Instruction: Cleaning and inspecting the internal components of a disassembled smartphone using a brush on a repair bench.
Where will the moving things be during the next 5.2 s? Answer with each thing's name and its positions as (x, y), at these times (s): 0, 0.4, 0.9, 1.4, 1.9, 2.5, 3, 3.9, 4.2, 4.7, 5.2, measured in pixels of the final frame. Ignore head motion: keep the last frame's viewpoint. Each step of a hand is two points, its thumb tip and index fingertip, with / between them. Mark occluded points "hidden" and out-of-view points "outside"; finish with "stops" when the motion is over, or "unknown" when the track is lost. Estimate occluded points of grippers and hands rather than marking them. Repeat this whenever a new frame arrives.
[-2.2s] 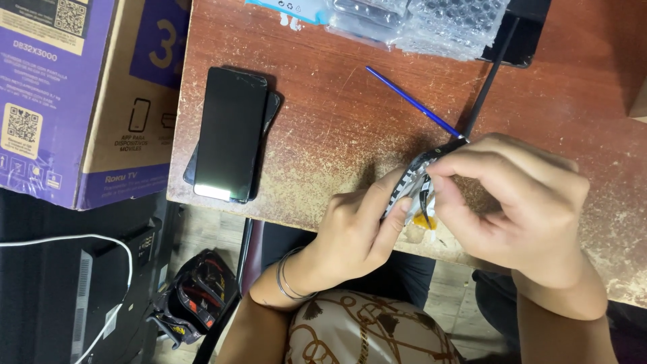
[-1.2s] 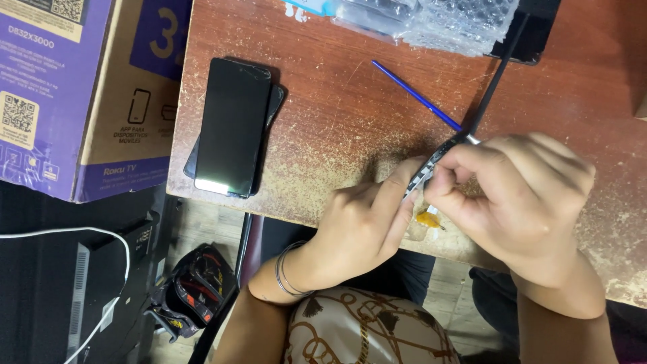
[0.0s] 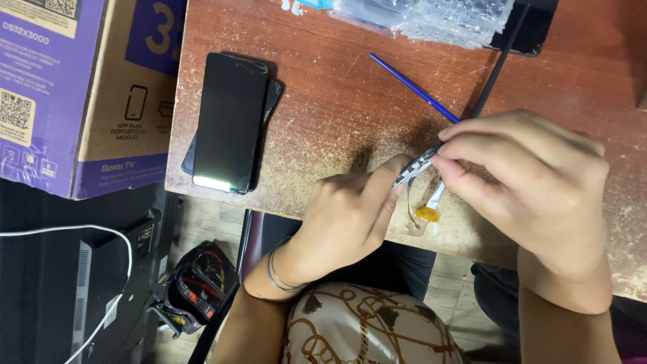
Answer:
disassembled phone frame with ribbon cable: (418, 167) (414, 166) (404, 177) (411, 187) (428, 187) (426, 186) (420, 193) (422, 192) (420, 193) (425, 188) (424, 187)
left hand: (397, 188)/(405, 158) (387, 189)/(398, 157) (386, 191)/(392, 160) (388, 182)/(400, 169) (411, 180)/(419, 174) (416, 170)/(423, 172) (406, 166)/(412, 159) (401, 168)/(402, 153) (400, 162)/(404, 155) (401, 163)/(407, 159) (396, 170)/(411, 160)
right hand: (435, 147)/(448, 155) (427, 154)/(449, 153) (417, 163)/(436, 164) (441, 198)/(442, 149) (441, 210)/(447, 166) (442, 186)/(442, 156) (447, 191)/(438, 151) (442, 182)/(429, 150) (439, 183)/(427, 152) (445, 180)/(438, 148) (438, 176)/(432, 160)

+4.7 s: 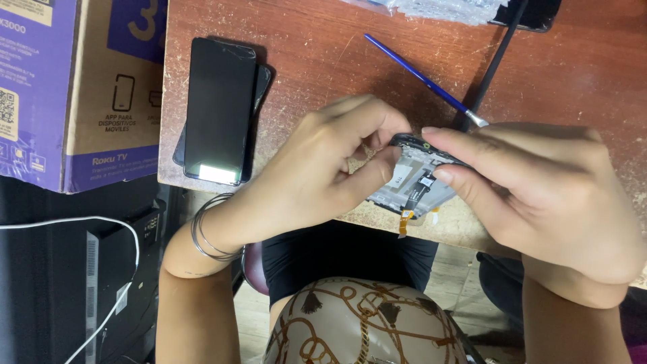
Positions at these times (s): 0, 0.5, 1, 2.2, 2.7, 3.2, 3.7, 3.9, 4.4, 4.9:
disassembled phone frame with ribbon cable: (418, 178) (417, 178) (417, 174) (422, 164) (433, 161) (549, 228) outside outside outside (646, 227)
left hand: (392, 152)/(398, 148) (387, 160)/(403, 148) (400, 151)/(418, 141) (396, 153)/(431, 143) (407, 148)/(442, 136) (534, 248)/(549, 183) outside outside outside (620, 184)/outside
right hand: (439, 169)/(432, 135) (432, 166)/(426, 149) (431, 148)/(425, 131) (444, 153)/(438, 138) (457, 151)/(451, 139) (614, 206)/(646, 190) outside outside outside outside

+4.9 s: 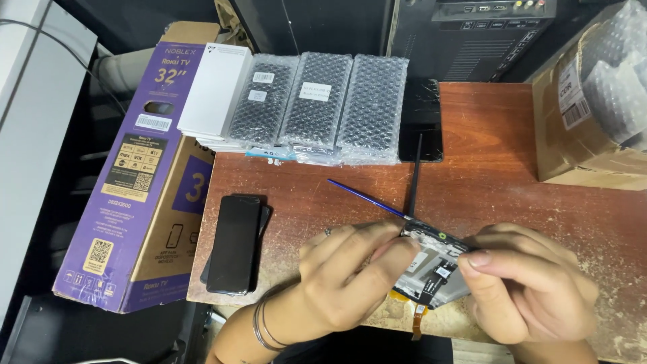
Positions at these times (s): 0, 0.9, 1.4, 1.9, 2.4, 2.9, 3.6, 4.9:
disassembled phone frame with ribbon cable: (433, 265) (421, 266) (426, 262) (430, 264) (432, 265) (428, 262) (424, 262) (423, 256)
left hand: (389, 242)/(412, 242) (404, 245)/(404, 217) (409, 235)/(401, 210) (387, 238)/(404, 207) (383, 240)/(396, 214) (394, 240)/(398, 236) (390, 246)/(408, 229) (403, 224)/(413, 188)
right hand: (468, 254)/(478, 253) (449, 253)/(455, 249) (452, 242)/(458, 240) (460, 240)/(467, 238) (452, 241)/(458, 235) (462, 233)/(470, 230) (456, 238)/(465, 234) (434, 221)/(437, 219)

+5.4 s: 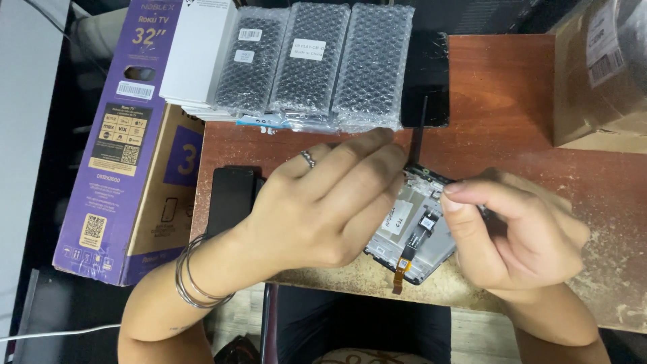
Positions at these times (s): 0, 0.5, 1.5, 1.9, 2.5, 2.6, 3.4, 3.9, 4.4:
disassembled phone frame with ribbon cable: (417, 224) (417, 231) (413, 227) (414, 228) (417, 234) (414, 233) (409, 241) stops
left hand: (403, 182)/(383, 187) (395, 204)/(396, 185) (393, 168)/(428, 144) (390, 189)/(403, 168) (401, 175)/(431, 151) (394, 170)/(434, 149) (374, 191)/(416, 168) (384, 201)/(353, 209) (373, 202)/(369, 202)
right hand: (451, 189)/(457, 187) (436, 186)/(440, 185) (441, 176)/(447, 172) (439, 180)/(444, 178) (431, 187)/(438, 182) (432, 185)/(437, 178) (421, 190)/(425, 179) (424, 196)/(426, 190) (417, 203)/(418, 197)

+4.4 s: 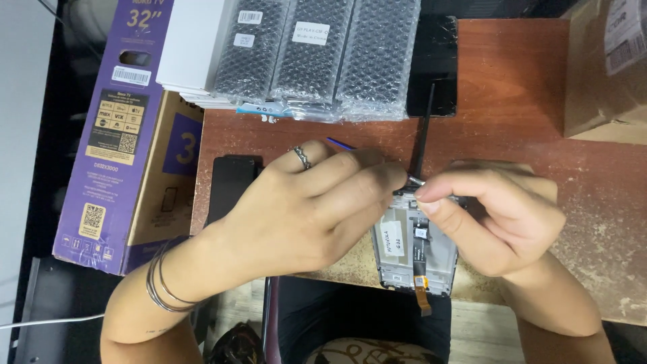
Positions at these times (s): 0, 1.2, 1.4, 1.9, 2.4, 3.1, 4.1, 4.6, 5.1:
disassembled phone frame with ribbon cable: (417, 240) (432, 245) (433, 244) (409, 252) (389, 249) (343, 235) (330, 237) (355, 222) (360, 226)
blue-handled brush: (344, 146) (344, 146) (344, 146) (344, 146) (344, 146) (344, 146) (333, 183) (306, 293) (217, 303)
left hand: (382, 196)/(377, 196) (174, 274)/(165, 279) (164, 299)/(150, 273) (320, 232)/(325, 202) (358, 220)/(358, 214) (313, 224)/(367, 195) (348, 252)/(352, 216) (370, 250)/(362, 208) (375, 253)/(368, 209)
right hand: (426, 197)/(427, 190) (456, 197)/(471, 183) (460, 198)/(476, 183) (433, 212)/(444, 203) (403, 220)/(407, 205) (395, 152)/(433, 158) (381, 200)/(380, 197) (420, 295)/(440, 276) (390, 307)/(394, 279)

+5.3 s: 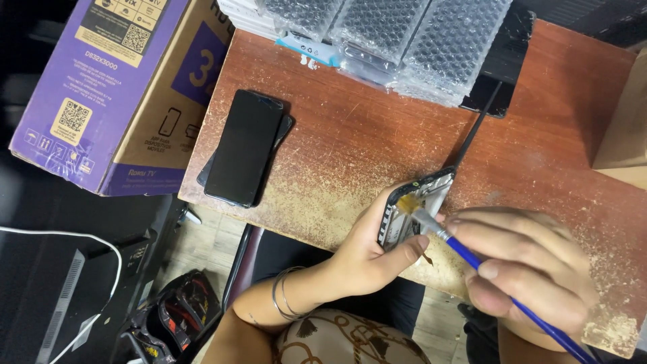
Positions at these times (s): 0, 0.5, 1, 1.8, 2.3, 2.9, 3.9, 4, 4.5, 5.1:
disassembled phone frame with ribbon cable: (414, 209) (415, 210) (411, 212) (409, 216) (408, 218) (405, 215) (413, 227) (414, 227) (418, 228) (424, 237)
blue-handled brush: (495, 281) (496, 280) (509, 270) (518, 271) (539, 263) (543, 265) (572, 278) (575, 261) (590, 256) (597, 264)
left hand: (428, 239)/(429, 194) (427, 241)/(427, 190) (426, 238)/(427, 200) (423, 245)/(428, 196) (422, 249)/(425, 201) (420, 242)/(419, 198) (414, 238)/(422, 198) (414, 239)/(422, 197) (421, 242)/(426, 199) (423, 253)/(430, 208)
right hand: (477, 303)/(486, 270) (482, 309)/(494, 279) (488, 292)/(503, 272) (484, 275)/(490, 259) (505, 261)/(519, 251) (507, 241)/(508, 245) (579, 303)/(559, 278) (569, 264)/(554, 249) (553, 235)/(538, 253) (610, 263)/(585, 256)

